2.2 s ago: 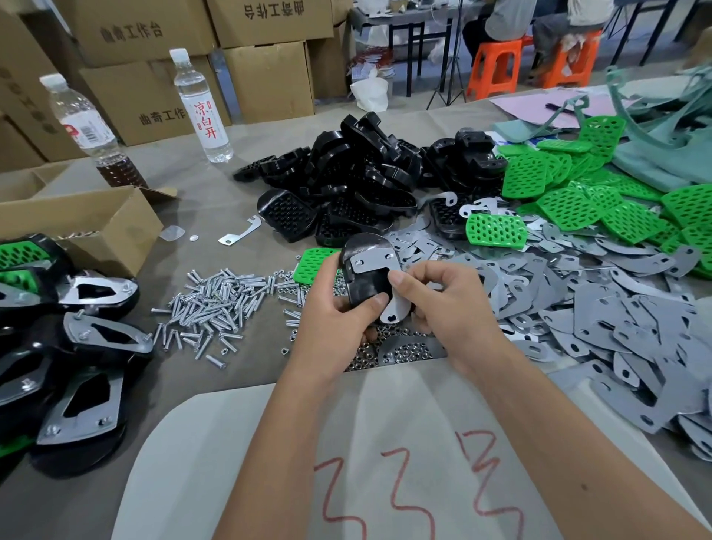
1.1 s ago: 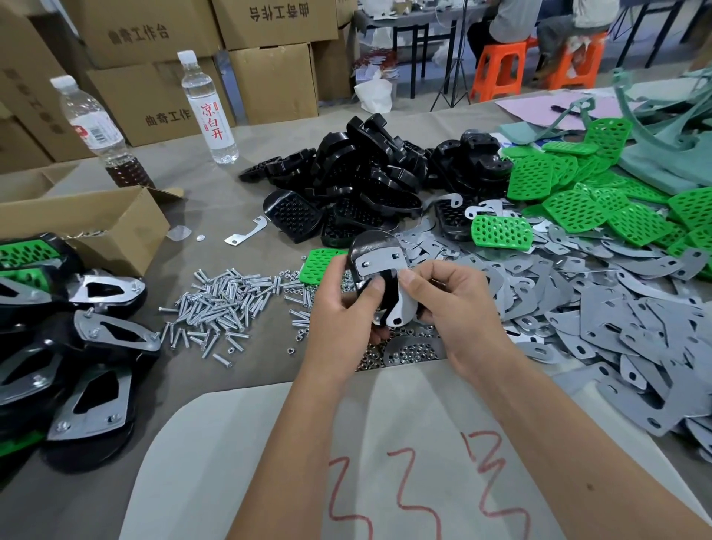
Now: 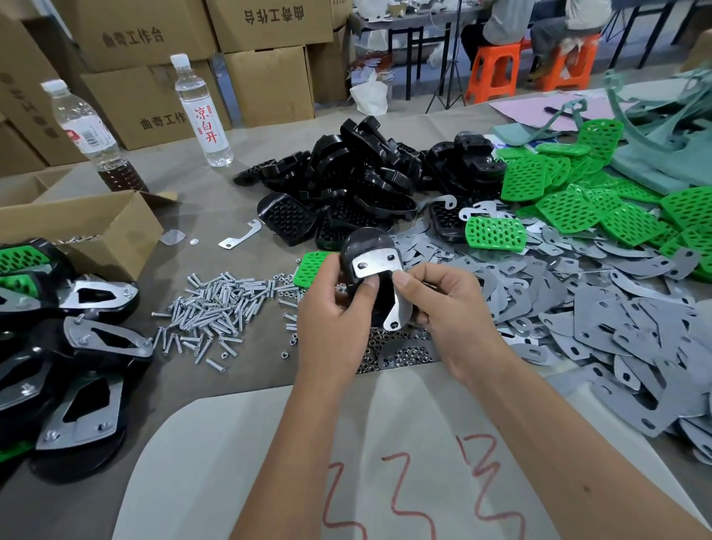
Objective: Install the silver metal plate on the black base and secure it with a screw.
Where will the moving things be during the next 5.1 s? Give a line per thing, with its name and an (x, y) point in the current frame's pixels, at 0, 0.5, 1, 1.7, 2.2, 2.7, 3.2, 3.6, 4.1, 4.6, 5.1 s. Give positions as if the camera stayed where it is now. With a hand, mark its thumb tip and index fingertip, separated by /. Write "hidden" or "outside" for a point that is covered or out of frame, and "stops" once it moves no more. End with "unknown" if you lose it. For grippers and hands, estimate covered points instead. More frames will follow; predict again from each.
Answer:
black plastic base: (373, 274) (361, 279) (358, 285) (379, 280) (380, 283) (381, 283) (377, 283) (377, 288) (381, 283) (476, 239) (505, 239)
curved silver metal plate: (395, 285) (386, 290) (382, 296) (399, 284) (404, 286) (399, 277) (398, 287) (395, 294) (398, 288) (482, 247) (512, 245)
left hand: (373, 272)/(375, 259) (376, 281)/(360, 264) (375, 286)/(346, 264) (388, 295)/(370, 251) (396, 297)/(379, 260) (410, 300)/(380, 260) (396, 313)/(378, 260) (371, 276)/(377, 266) (373, 272)/(371, 273) (415, 265)/(401, 251) (444, 264)/(427, 267)
right hand: (395, 275)/(396, 303) (388, 278)/(393, 305) (381, 285)/(392, 314) (400, 269)/(405, 299) (405, 270)/(407, 298) (399, 269)/(406, 295) (396, 273)/(381, 266) (389, 279)/(381, 274) (388, 278)/(384, 266) (480, 237)/(493, 230) (517, 237)/(530, 236)

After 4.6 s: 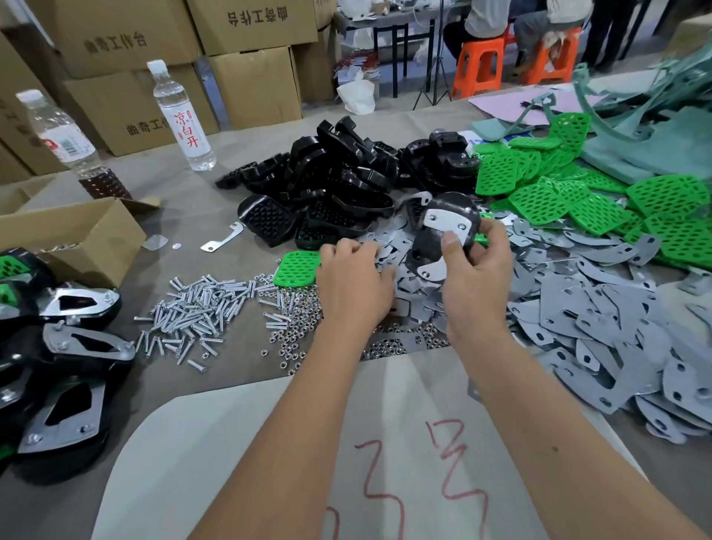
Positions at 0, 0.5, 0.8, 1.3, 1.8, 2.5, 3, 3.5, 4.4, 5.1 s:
black plastic base: (444, 234) (472, 233) (442, 232) (406, 252) (377, 268) (372, 275) (360, 282) (351, 287) (301, 284) (345, 298)
curved silver metal plate: (451, 242) (479, 238) (447, 239) (414, 256) (389, 273) (382, 279) (372, 289) (367, 292) (319, 282) (362, 302)
curved silver metal plate: hidden hidden hidden (346, 228) (346, 290) (330, 293) (344, 295) (337, 295) (295, 293) (328, 308)
left hand: (390, 261)/(377, 248) (418, 259)/(402, 263) (337, 211)/(338, 228) (330, 249)/(318, 247) (337, 298)/(343, 290) (328, 280)/(338, 278) (343, 287)/(321, 297) (343, 282)/(328, 277) (301, 276)/(283, 273) (338, 285)/(330, 281)
right hand: (448, 232)/(460, 225) (484, 231)/(496, 229) (453, 227)/(462, 231) (410, 241)/(417, 241) (383, 258)/(392, 259) (374, 266)/(383, 265) (365, 275)/(372, 273) (357, 272)/(363, 273) (347, 286)/(349, 283) (357, 272)/(352, 269)

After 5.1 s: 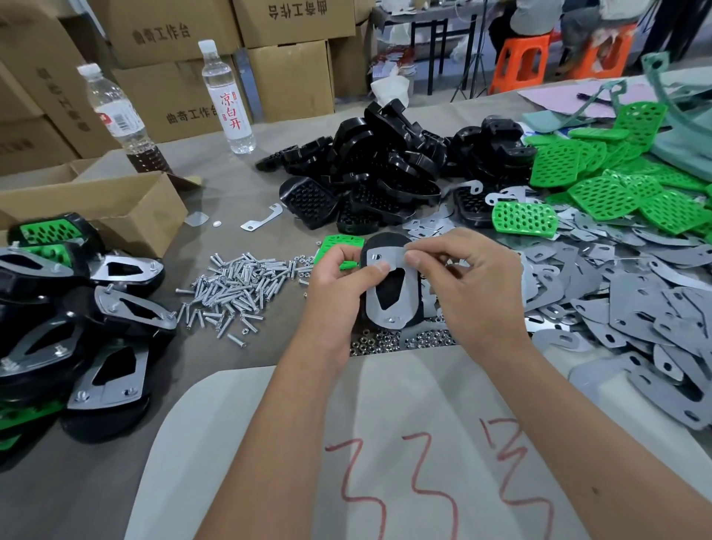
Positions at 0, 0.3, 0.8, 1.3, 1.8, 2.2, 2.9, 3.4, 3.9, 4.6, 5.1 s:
black plastic base: (392, 282) (391, 280) (390, 281) (385, 275) (364, 269) (374, 273) (406, 286) (392, 281) (405, 280) stops
curved silver metal plate: (409, 287) (409, 286) (407, 287) (401, 279) (381, 269) (391, 274) (423, 291) (408, 286) (423, 283) (427, 286) (421, 286)
curved silver metal plate: (374, 291) (373, 288) (374, 290) (369, 283) (349, 275) (357, 280) (388, 287) (377, 284) (389, 289) stops
small silver nut: (406, 257) (405, 254) (405, 256) (397, 248) (374, 241) (386, 247) (427, 265) (409, 256) hidden hidden hidden
left hand: (386, 267)/(377, 263) (388, 265)/(379, 258) (386, 266)/(375, 261) (378, 259)/(368, 257) (359, 255)/(346, 257) (368, 257)/(358, 257) (402, 268)/(381, 265) (393, 261)/(368, 261) (399, 268)/(377, 257) (402, 270)/(385, 260) (398, 269)/(384, 260)
right hand: (409, 254)/(405, 249) (409, 251)/(411, 254) (407, 260)/(409, 255) (402, 259)/(402, 258) (436, 229)/(419, 258) (423, 237)/(402, 256) (429, 239)/(425, 257) (410, 261)/(407, 254) (412, 251)/(424, 258) (413, 248)/(423, 249) (413, 256)/(413, 258)

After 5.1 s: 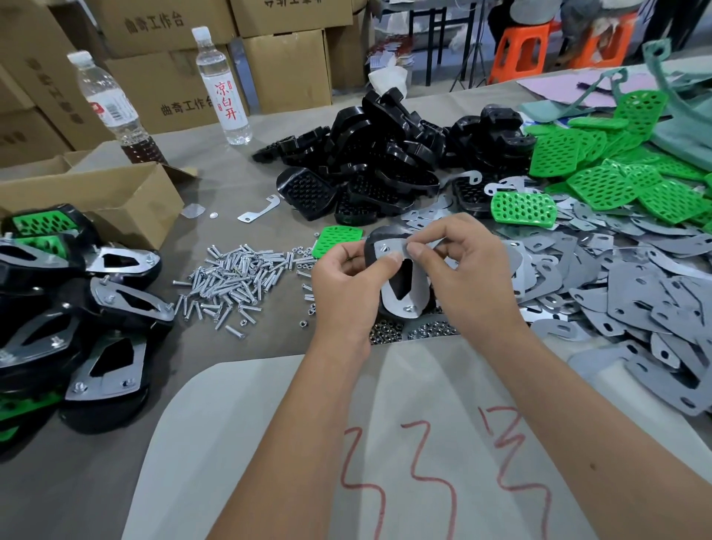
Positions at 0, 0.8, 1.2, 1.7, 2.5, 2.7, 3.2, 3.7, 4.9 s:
black plastic base: (400, 273) (392, 275) (388, 279) (393, 276) (394, 280) (394, 279) (389, 278) (391, 278) (322, 252)
curved silver metal plate: (419, 277) (408, 284) (406, 288) (411, 283) (412, 293) (411, 299) (406, 297) (408, 299) (340, 244)
curved silver metal plate: (387, 281) (382, 279) (379, 282) (385, 281) (386, 278) (387, 276) (385, 274) (386, 274) (314, 260)
left hand: (396, 260)/(382, 251) (397, 254)/(381, 251) (396, 254)/(377, 255) (398, 253)/(372, 257) (405, 253)/(376, 254) (403, 251)/(374, 254) (398, 253)/(370, 255) (403, 252)/(372, 257) (314, 235)/(300, 244)
right hand: (412, 246)/(412, 248) (405, 246)/(421, 259) (402, 247)/(421, 263) (412, 250)/(411, 255) (407, 240)/(422, 257) (405, 240)/(419, 258) (405, 246)/(418, 260) (406, 241)/(421, 262) (363, 318)/(375, 314)

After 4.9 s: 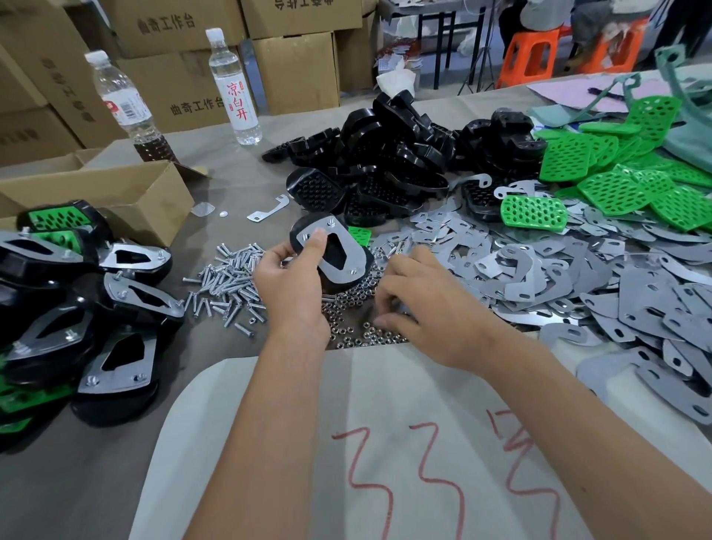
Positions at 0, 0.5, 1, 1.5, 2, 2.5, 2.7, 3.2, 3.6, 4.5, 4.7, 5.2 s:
black plastic base: (332, 253) (324, 235) (332, 236) (370, 241) (377, 250) (382, 253) (385, 253) (367, 248) (366, 246) (371, 237) (363, 239) (328, 232)
curved silver metal plate: (349, 245) (341, 226) (345, 226) (388, 232) (395, 240) (400, 244) (404, 245) (386, 236) (382, 236) (391, 230) (385, 231) (350, 226)
curved silver metal plate: (324, 261) (318, 240) (323, 238) (363, 244) (367, 250) (371, 254) (377, 254) (356, 248) (355, 247) (366, 240) (360, 241) (323, 237)
small silver nut: (330, 226) (317, 208) (323, 210) (377, 216) (380, 223) (388, 227) (392, 228) (366, 221) (362, 219) (376, 213) (370, 213) (323, 206)
small silver nut: hidden hidden (372, 291) (388, 267) (395, 266) (401, 273) (399, 276) (392, 260) (389, 259) hidden hidden (364, 252)
left hand: (324, 235)/(309, 244) (321, 239)/(303, 233) (328, 238)/(316, 240) (383, 258)/(353, 234) (383, 258)/(358, 242) (387, 264)/(365, 244) (391, 264)/(371, 242) (376, 257)/(351, 245) (368, 255)/(343, 246) (389, 252)/(352, 239) (383, 249)/(348, 242) (333, 235)/(307, 241)
right hand: (371, 319)/(383, 315) (373, 309)/(372, 288) (376, 288)/(381, 294) (393, 265)/(392, 267) (397, 264)/(401, 263) (406, 273)/(404, 269) (396, 275)/(413, 272) (413, 244)/(398, 269) (424, 233)/(434, 298) (400, 250)/(420, 270) (404, 256)/(412, 266) (380, 277)/(391, 277)

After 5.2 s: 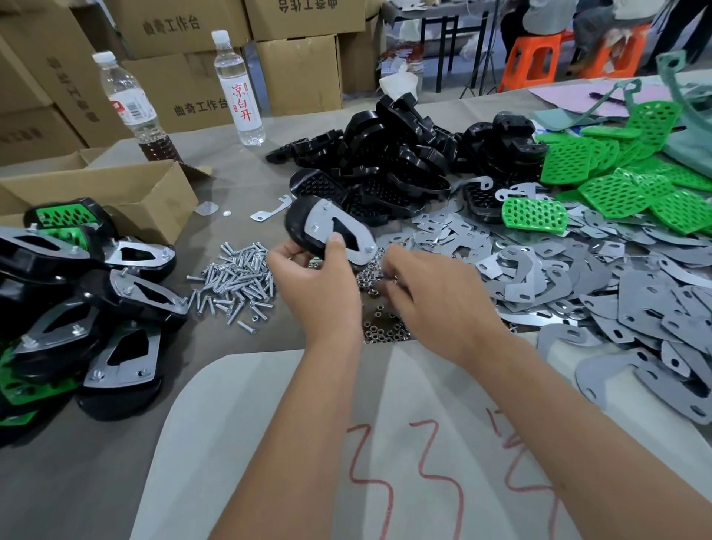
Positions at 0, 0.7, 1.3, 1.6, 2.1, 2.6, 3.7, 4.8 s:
black plastic base: (330, 232) (388, 269) (405, 288) (406, 291) (402, 296) (397, 285) (407, 285) (411, 288)
curved silver metal plate: (353, 226) (404, 270) (418, 299) (418, 304) (414, 308) (407, 294) (420, 298) (420, 314)
curved silver metal plate: (326, 236) (376, 272) (389, 283) (390, 285) (387, 290) (381, 279) (392, 287) (405, 310)
small silver nut: (326, 206) (404, 247) (430, 287) (436, 288) (434, 293) (427, 277) hidden hidden
small silver nut: (366, 252) (387, 297) (383, 309) (382, 315) (370, 313) (369, 302) hidden hidden
small silver nut: hidden (417, 244) (407, 256) (411, 261) (410, 262) (405, 253) (410, 254) hidden
left hand: (336, 234)/(310, 240) (389, 252)/(387, 254) (413, 269)/(411, 280) (416, 274)/(413, 280) (410, 279)/(411, 283) (405, 269)/(405, 272) (416, 267)/(409, 280) (404, 268)/(396, 283)
right hand: (381, 276)/(392, 276) (417, 247)/(419, 241) (408, 254)/(410, 248) (414, 264)/(412, 253) (412, 267)/(413, 262) (423, 252)/(416, 256) (413, 253)/(415, 257) (424, 248)/(432, 266)

